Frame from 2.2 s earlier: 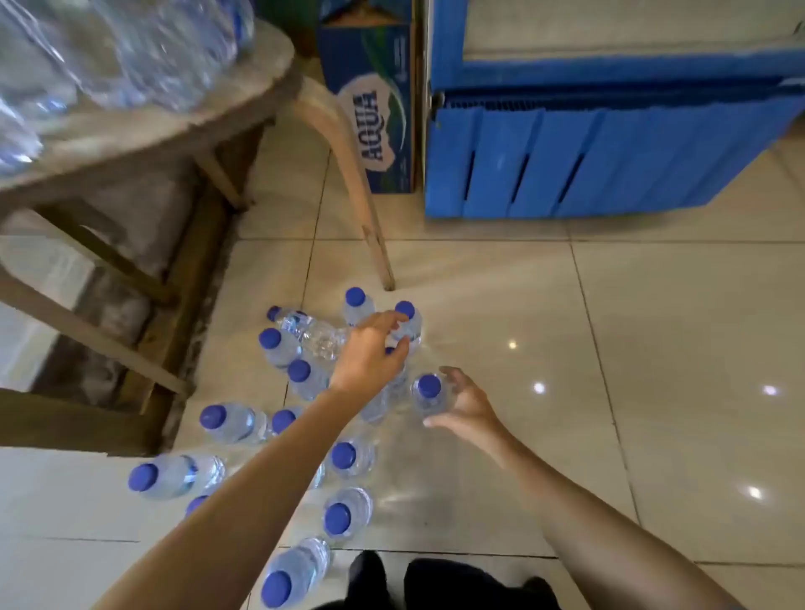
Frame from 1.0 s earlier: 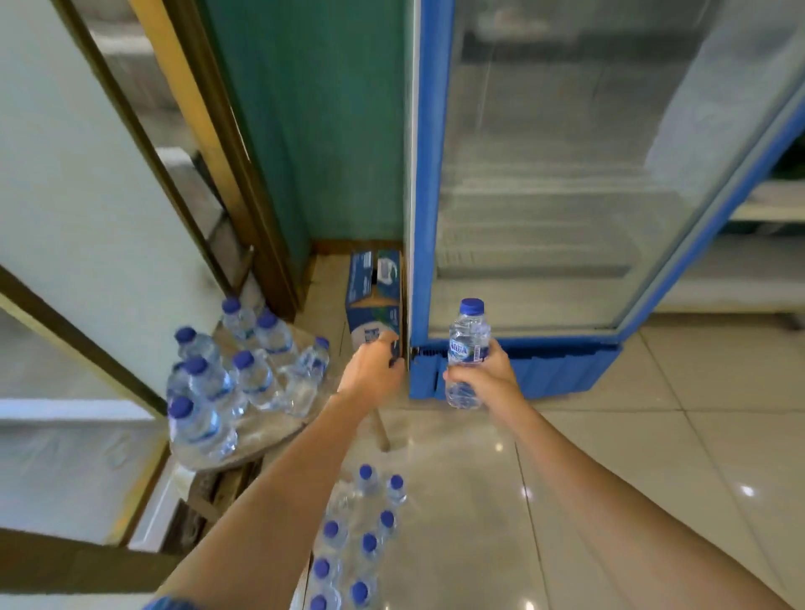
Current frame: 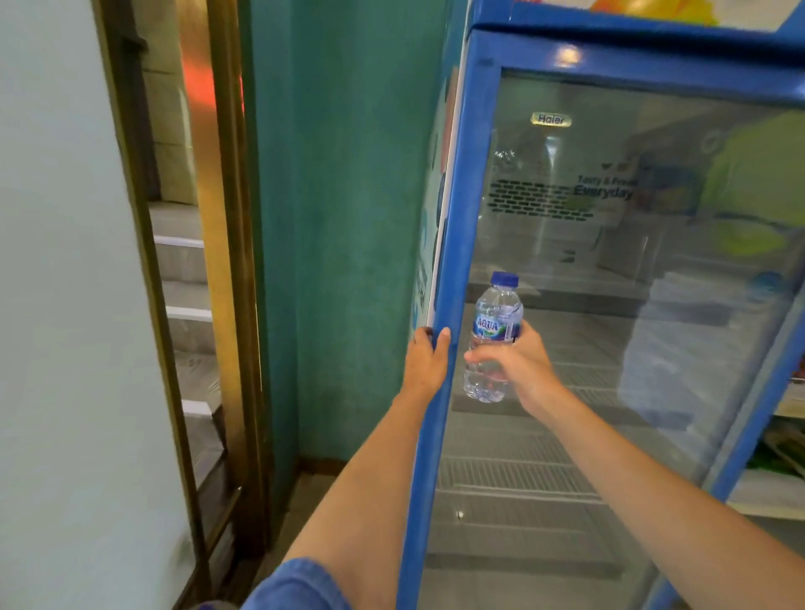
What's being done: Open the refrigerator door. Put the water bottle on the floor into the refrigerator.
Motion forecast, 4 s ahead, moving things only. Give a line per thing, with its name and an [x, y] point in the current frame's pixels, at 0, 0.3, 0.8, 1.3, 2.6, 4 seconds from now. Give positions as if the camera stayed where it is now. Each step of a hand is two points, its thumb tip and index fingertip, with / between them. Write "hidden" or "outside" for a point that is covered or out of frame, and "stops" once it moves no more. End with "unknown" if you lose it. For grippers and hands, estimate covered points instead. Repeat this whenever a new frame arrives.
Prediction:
blue-framed glass refrigerator door: [604, 346] [607, 342] [626, 352] [654, 396] outside outside
small blue-capped Aqua water bottle: [493, 337] [499, 354] [510, 345] [662, 454] hidden outside
left hand: [446, 330]/[433, 335] [445, 324]/[439, 347] [452, 339]/[440, 365] [570, 369]/[513, 327] unknown
right hand: [465, 360]/[480, 327] [471, 377]/[484, 345] [477, 367]/[494, 330] [602, 492]/[624, 425] unknown

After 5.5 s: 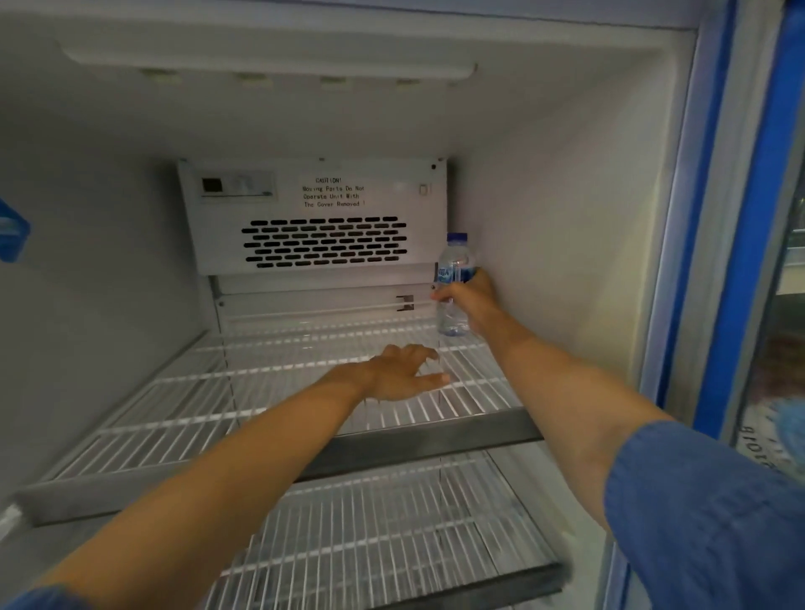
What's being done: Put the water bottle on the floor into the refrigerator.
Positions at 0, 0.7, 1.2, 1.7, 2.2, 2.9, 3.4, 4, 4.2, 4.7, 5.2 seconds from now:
left hand: [449, 379]/[436, 354] [447, 377]/[437, 355] [446, 377]/[436, 354] [447, 377]/[438, 355] [447, 377]/[437, 355] [446, 377]/[438, 356] [437, 382]/[420, 360] [208, 434]/[212, 419] outside unknown
right hand: [431, 297]/[445, 279] [428, 305]/[451, 284] [429, 330]/[456, 306] [435, 323]/[448, 308] [433, 318]/[455, 305] [427, 319]/[459, 304] [423, 328]/[460, 309] [303, 420]/[327, 392] [62, 575]/[97, 531] outside outside

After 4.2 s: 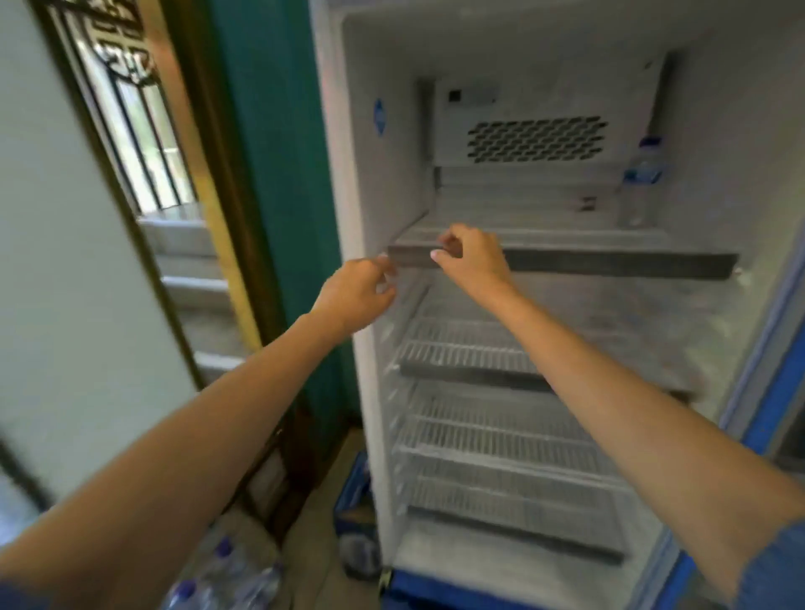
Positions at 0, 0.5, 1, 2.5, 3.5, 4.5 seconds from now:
small blue-capped Aqua water bottle: hidden outside outside outside [346, 271] [545, 166]
small blue-capped Aqua water bottle: hidden outside outside outside [449, 273] [624, 172]
left hand: [390, 287]/[394, 274] outside/[241, 600] outside outside [376, 300]/[363, 263] [560, 189]/[552, 166]
right hand: [434, 256]/[440, 249] [300, 591]/[320, 558] outside outside [426, 307]/[443, 272] [602, 197]/[610, 178]

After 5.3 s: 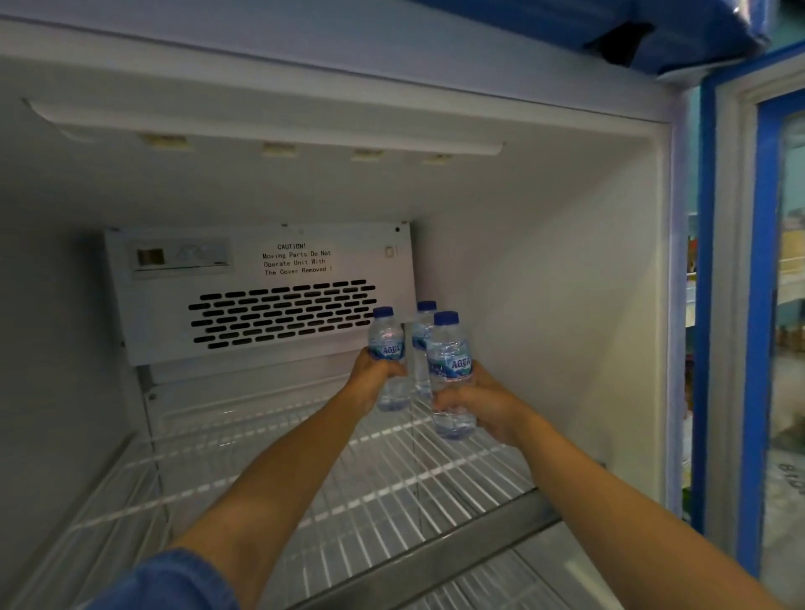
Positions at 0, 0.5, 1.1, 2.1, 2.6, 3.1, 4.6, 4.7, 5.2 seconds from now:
small blue-capped Aqua water bottle: [387, 358] [396, 356] [398, 355] [406, 350] stops
small blue-capped Aqua water bottle: [450, 374] [449, 374] [448, 373] [397, 383] [363, 366] [367, 363] hidden hidden hidden
left hand: [406, 376]/[405, 355] [424, 391]/[406, 364] [421, 396]/[405, 367] [418, 403]/[391, 381] [384, 381]/[362, 366] [390, 389]/[363, 372] unknown
right hand: [431, 412]/[426, 376] [429, 407]/[427, 372] [430, 409]/[424, 376] [428, 456]/[429, 419] stops

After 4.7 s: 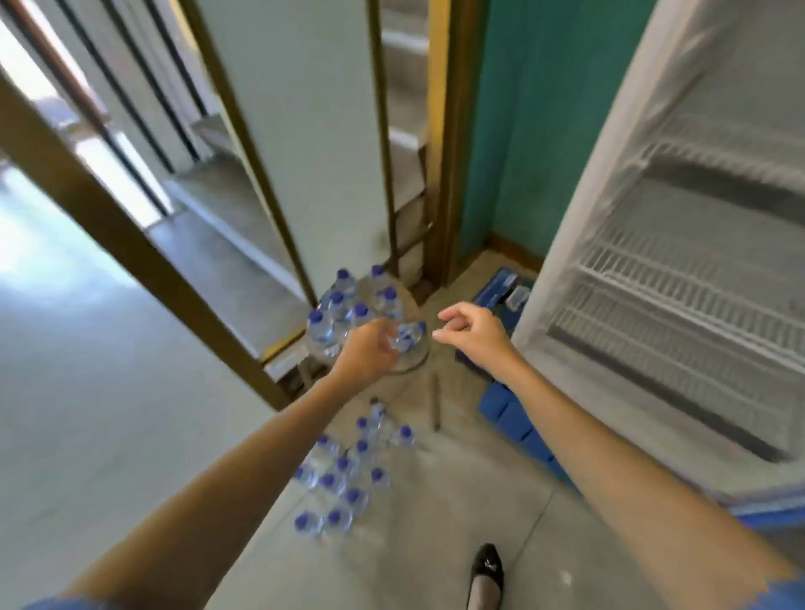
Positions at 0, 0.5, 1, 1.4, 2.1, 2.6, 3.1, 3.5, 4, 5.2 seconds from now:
small blue-capped Aqua water bottle: [380, 478] [380, 478] [380, 478] [383, 474] [397, 434] [491, 242] outside outside outside outside
small blue-capped Aqua water bottle: [405, 438] [405, 438] [405, 438] [406, 439] [424, 426] [568, 268] outside outside outside outside
left hand: [391, 351]/[394, 340] [383, 506]/[369, 483] [395, 482]/[376, 474] [393, 475]/[381, 467] [409, 452]/[401, 435] [503, 285]/[492, 254] outside outside outside outside
right hand: [433, 336]/[439, 324] [399, 470]/[411, 453] [399, 462]/[415, 437] [397, 448]/[407, 433] [409, 440]/[421, 422] [513, 292]/[545, 268] outside outside outside outside

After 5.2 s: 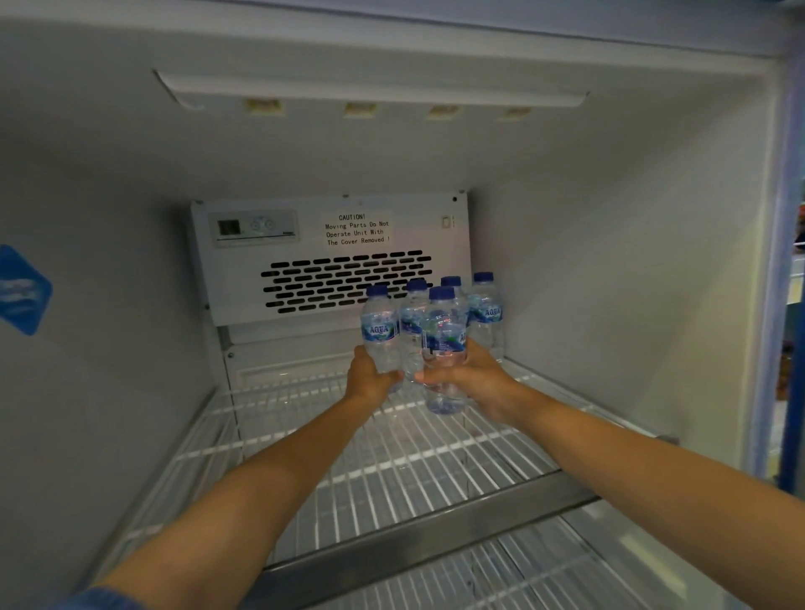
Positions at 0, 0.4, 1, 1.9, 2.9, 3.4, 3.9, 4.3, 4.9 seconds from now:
small blue-capped Aqua water bottle: [444, 350] [444, 349] [441, 350] [360, 353] [346, 343] [346, 343] [353, 354] hidden hidden
left hand: [404, 373]/[377, 351] [401, 367]/[374, 351] [407, 378]/[370, 359] [387, 374]/[358, 345] [365, 365]/[352, 334] [369, 383]/[349, 358] [309, 414]/[298, 396] outside unknown
right hand: [410, 382]/[425, 345] [409, 380]/[426, 343] [403, 384]/[426, 346] [407, 436]/[412, 393] [421, 443]/[405, 395] [419, 444]/[403, 403] [402, 434]/[391, 411] outside unknown

